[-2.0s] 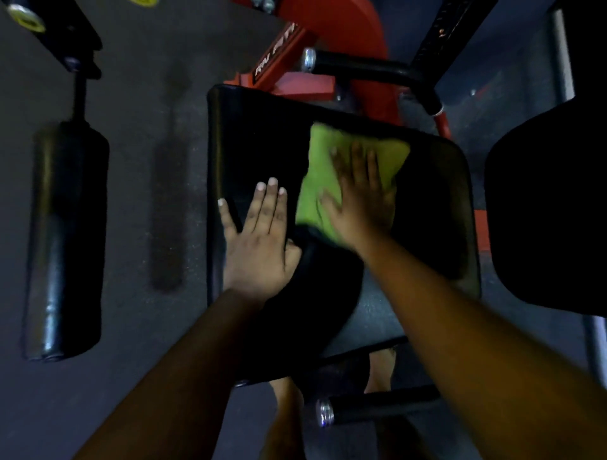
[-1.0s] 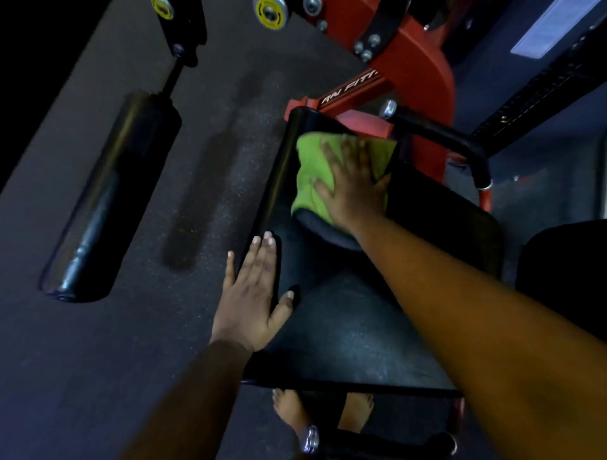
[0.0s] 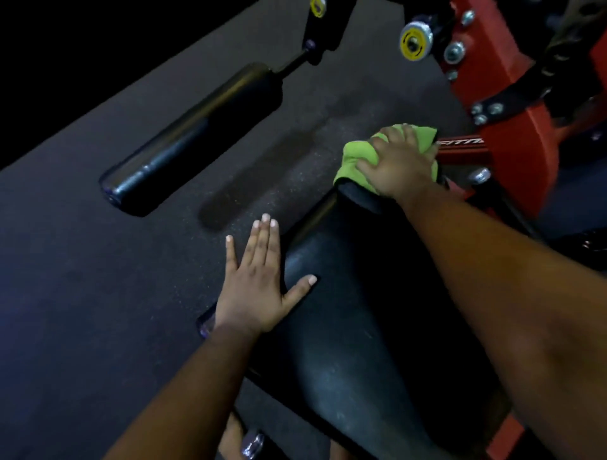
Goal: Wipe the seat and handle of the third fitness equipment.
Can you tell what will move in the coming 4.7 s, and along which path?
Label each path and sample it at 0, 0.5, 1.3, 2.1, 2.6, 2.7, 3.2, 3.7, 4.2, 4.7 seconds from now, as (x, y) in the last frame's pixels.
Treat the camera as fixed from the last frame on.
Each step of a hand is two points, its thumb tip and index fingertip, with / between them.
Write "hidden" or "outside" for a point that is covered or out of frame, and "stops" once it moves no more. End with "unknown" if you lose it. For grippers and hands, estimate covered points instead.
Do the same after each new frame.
green and dark gray towel: (381, 165) (323, 210) (353, 433) hidden hidden hidden hidden hidden hidden outside
left hand: (311, 273)/(269, 223) (244, 306)/(208, 262) (219, 424)/(198, 335) unknown
right hand: (360, 162)/(372, 145) (287, 223)/(306, 210) (349, 442)/(325, 390) unknown

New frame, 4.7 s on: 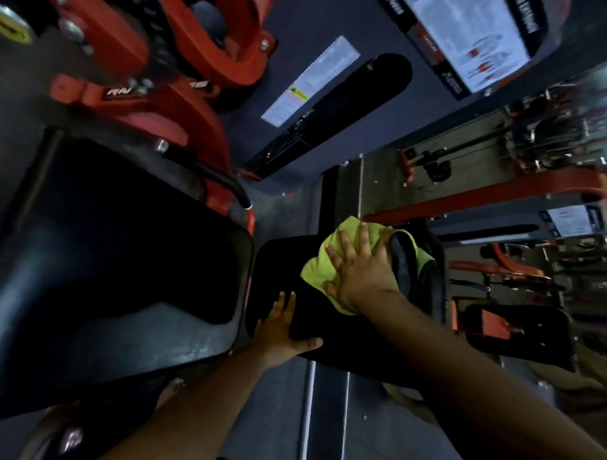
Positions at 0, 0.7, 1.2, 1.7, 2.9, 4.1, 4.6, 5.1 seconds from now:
green and dark gray towel: (360, 263) (287, 265) (387, 291) (326, 296) (404, 354) (333, 275) (284, 270) (283, 320)
left hand: (322, 340)/(292, 291) (283, 342)/(259, 309) (329, 356)/(302, 313) (294, 356)/(269, 321) (352, 390)/(332, 322) (293, 350)/(271, 316) (271, 349)/(251, 320) (270, 372)/(247, 333)
right hand: (323, 277)/(329, 238) (262, 287)/(261, 257) (352, 316)/(351, 270) (293, 319)/(293, 278) (369, 380)/(379, 324) (309, 306)/(308, 260) (263, 298)/(263, 262) (273, 359)/(260, 324)

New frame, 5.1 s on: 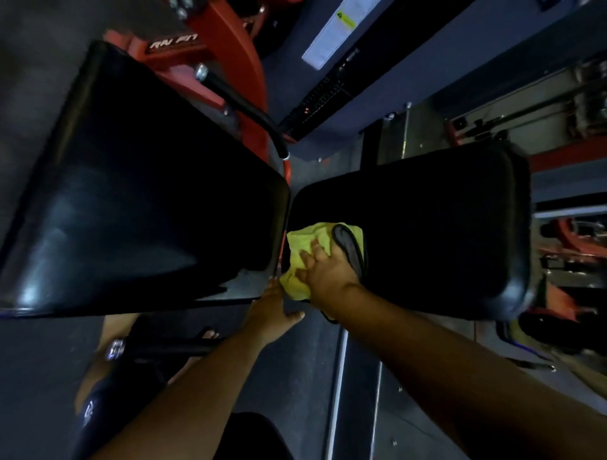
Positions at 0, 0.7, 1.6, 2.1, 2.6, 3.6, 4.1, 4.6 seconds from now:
green and dark gray towel: (322, 258) (468, 277) hidden hidden hidden outside outside outside
left hand: (306, 312)/(283, 274) (431, 272)/(426, 267) unknown
right hand: (311, 297)/(297, 262) (412, 307)/(420, 258) unknown

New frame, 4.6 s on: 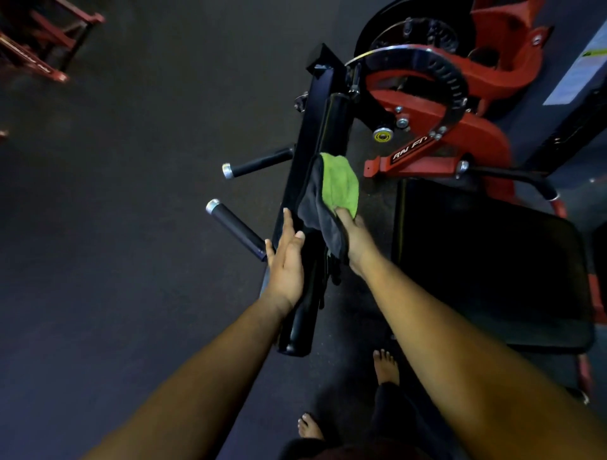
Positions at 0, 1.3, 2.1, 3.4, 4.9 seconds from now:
green and dark gray towel: (331, 199) (167, 379) (176, 306) (284, 237) (284, 244)
left hand: (300, 232)/(287, 208) (157, 359)/(167, 340) (163, 297)/(173, 280) (270, 228)/(276, 223) (277, 212)/(283, 208)
right hand: (329, 212)/(327, 214) (204, 348)/(221, 320) (196, 296)/(202, 292) (281, 232)/(298, 218) (283, 250)/(295, 229)

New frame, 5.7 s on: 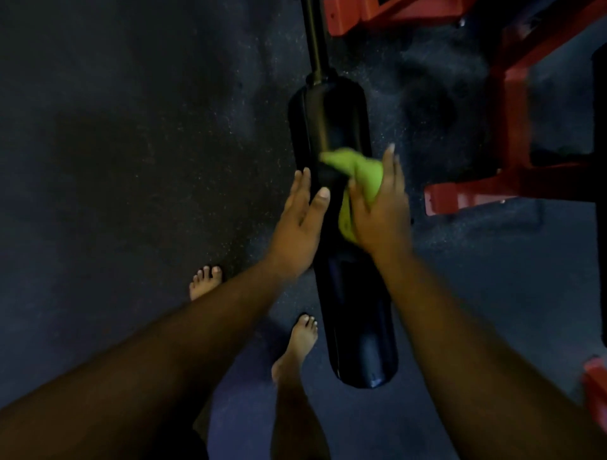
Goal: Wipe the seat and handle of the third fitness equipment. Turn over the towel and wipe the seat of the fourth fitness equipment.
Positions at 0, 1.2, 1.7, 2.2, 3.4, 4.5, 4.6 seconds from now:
green and dark gray towel: (357, 188) (418, 305) (362, 263) (360, 265) (380, 400) hidden hidden
left hand: (324, 190)/(306, 169) (317, 253)/(299, 229) (332, 243)/(314, 225) (328, 227)/(311, 205) (371, 420)/(331, 375) unknown
right hand: (351, 179)/(390, 147) (406, 315)/(436, 287) (348, 275)/(386, 232) (342, 286)/(381, 239) (392, 436)/(377, 379) unknown

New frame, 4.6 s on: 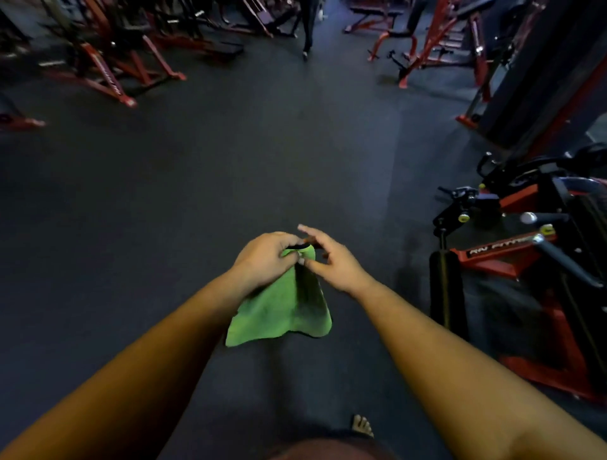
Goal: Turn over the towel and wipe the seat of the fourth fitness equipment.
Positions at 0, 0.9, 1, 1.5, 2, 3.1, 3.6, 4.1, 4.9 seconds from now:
green and dark gray towel: (285, 300) (129, 230) (88, 224) outside outside outside outside outside outside
left hand: (299, 255)/(305, 243) (46, 191)/(36, 211) (6, 185)/outside outside outside outside outside outside outside
right hand: (302, 265)/(300, 235) (122, 198)/(145, 187) (104, 187)/(131, 179) outside outside outside outside outside outside

